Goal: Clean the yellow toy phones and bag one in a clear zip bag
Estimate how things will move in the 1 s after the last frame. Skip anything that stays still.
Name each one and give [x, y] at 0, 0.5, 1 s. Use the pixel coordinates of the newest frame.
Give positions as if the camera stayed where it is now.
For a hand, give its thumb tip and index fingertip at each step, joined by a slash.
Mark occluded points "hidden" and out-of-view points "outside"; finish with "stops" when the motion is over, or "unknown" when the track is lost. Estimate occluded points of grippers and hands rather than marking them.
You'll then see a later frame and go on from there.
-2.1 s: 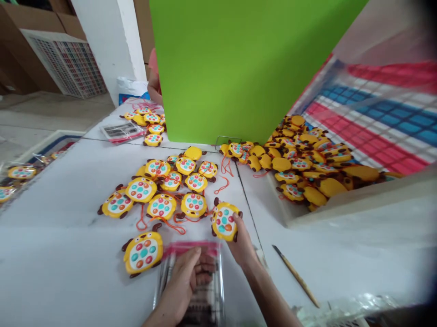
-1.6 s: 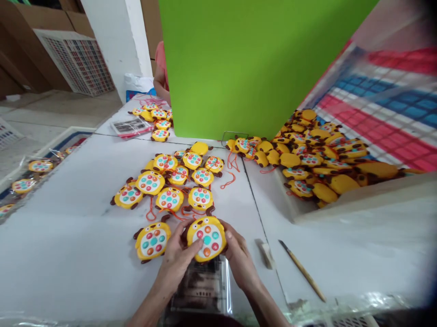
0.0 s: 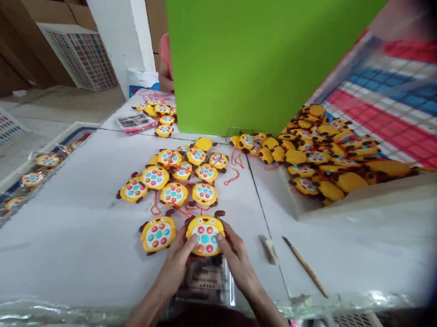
right hand: [218, 234]/[215, 221] [207, 238]/[209, 223] [207, 244]/[213, 216]

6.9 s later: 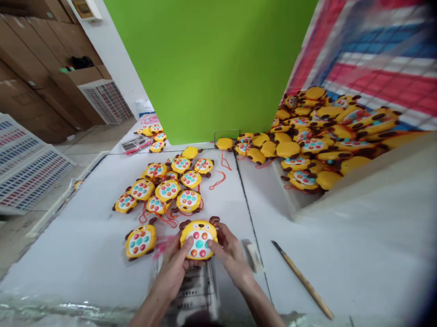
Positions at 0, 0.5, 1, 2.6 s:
yellow toy phone: [199, 240] [206, 241] [210, 233] [174, 172]
yellow toy phone: [225, 144] [225, 144] [225, 144] [220, 233]
left hand: [195, 237]/[194, 230] [212, 245]/[204, 229] [211, 236]/[202, 217] [221, 236]/[221, 219]
right hand: [208, 239]/[208, 225] [213, 230]/[212, 227] [220, 228]/[216, 224] [222, 190]/[221, 205]

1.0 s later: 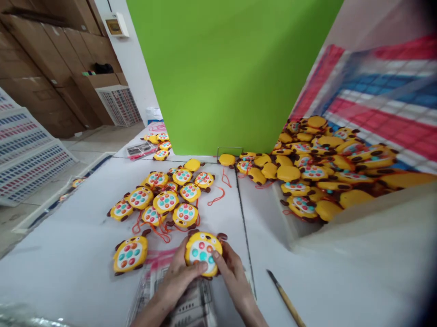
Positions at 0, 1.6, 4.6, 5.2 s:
yellow toy phone: [203, 253] [175, 184] stops
yellow toy phone: [227, 160] [214, 256] [154, 188] [154, 188]
yellow toy phone: [257, 175] [257, 175] [233, 204] [215, 242]
left hand: [205, 258]/[197, 235] [215, 260]/[217, 241] unknown
right hand: [214, 251]/[211, 244] [221, 212]/[218, 227] [245, 199]/[240, 201] [224, 237]/[221, 235]

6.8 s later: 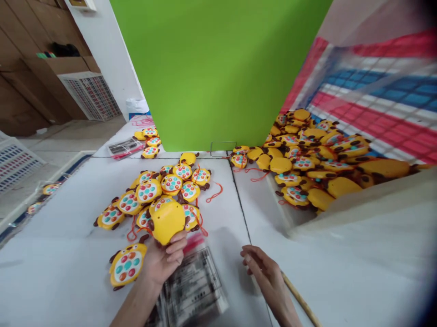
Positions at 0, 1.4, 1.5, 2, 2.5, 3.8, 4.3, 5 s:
yellow toy phone: [168, 222] [211, 279] [212, 281] [210, 279] [206, 275] [162, 219] [216, 247] [230, 238]
stack of clear zip bags: [189, 283] [189, 283] [189, 283] [189, 283] [189, 283] [189, 283] [176, 295] [178, 303]
left hand: [172, 234]/[173, 231] [213, 284]/[221, 298] [209, 282]/[219, 300] [212, 279]/[222, 295] [210, 280]/[218, 288] [155, 216]/[145, 205] [163, 292]/[161, 265] [165, 310]/[162, 283]
right hand: [245, 254]/[241, 251] [224, 244]/[223, 247] [226, 242]/[226, 245] [222, 247]/[224, 253] [225, 243]/[227, 249] [229, 263]/[228, 248] [213, 259]/[214, 245] [232, 243]/[229, 239]

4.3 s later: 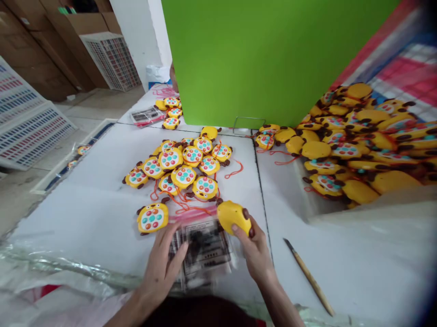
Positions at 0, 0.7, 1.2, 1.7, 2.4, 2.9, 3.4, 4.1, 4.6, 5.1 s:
yellow toy phone: [234, 218] [248, 213] [229, 204] [229, 204] [229, 204] [229, 203] [205, 185] [207, 242] [201, 271] [200, 229]
clear zip bag: hidden hidden hidden hidden hidden hidden hidden hidden [191, 249] [194, 260]
stack of clear zip bags: [201, 247] [196, 257] [199, 256] [185, 252] stops
left hand: [184, 244]/[182, 223] [182, 258]/[181, 238] [194, 257]/[190, 235] [192, 260]/[191, 241] [199, 246]/[206, 236] [198, 243]/[203, 231] [199, 240]/[204, 233] [199, 247]/[204, 244] [189, 246]/[193, 227] [196, 247]/[203, 247]
right hand: [232, 227]/[233, 215] [253, 217]/[248, 213] [251, 253]/[244, 243] [260, 237]/[262, 225] [229, 203]/[233, 186] [234, 218]/[236, 221] [225, 195]/[224, 197] [224, 221]/[223, 227] [210, 241]/[212, 250] [218, 234]/[216, 236]

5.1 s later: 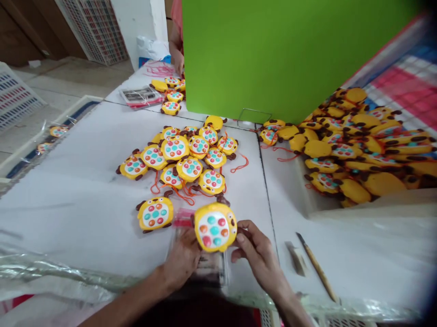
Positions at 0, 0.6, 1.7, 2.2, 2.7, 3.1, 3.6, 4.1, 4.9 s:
yellow toy phone: [215, 227] [213, 233] [210, 247] [206, 276] [206, 271] [209, 265] [206, 269] [212, 268] [213, 270]
clear zip bag: [203, 257] [199, 263] [205, 260] [206, 269] [205, 260] [206, 254] [202, 259] [212, 259] [210, 262]
thin pink seal strip: hidden hidden hidden hidden hidden hidden hidden [261, 222] [276, 230]
left hand: [205, 244]/[211, 244] [185, 238]/[189, 234] [194, 223]/[192, 227] [194, 229]/[194, 233] [189, 229]/[188, 227] [188, 234]/[186, 226] [193, 236]/[198, 233] [193, 233]/[195, 238] [191, 236]/[192, 237]
right hand: [238, 233]/[233, 234] [235, 237]/[231, 237] [218, 257]/[213, 243] [222, 253]/[215, 259] [220, 252]/[218, 258] [219, 248]/[217, 253] [199, 232]/[197, 237] [281, 221]/[278, 225] [230, 236]/[229, 237]

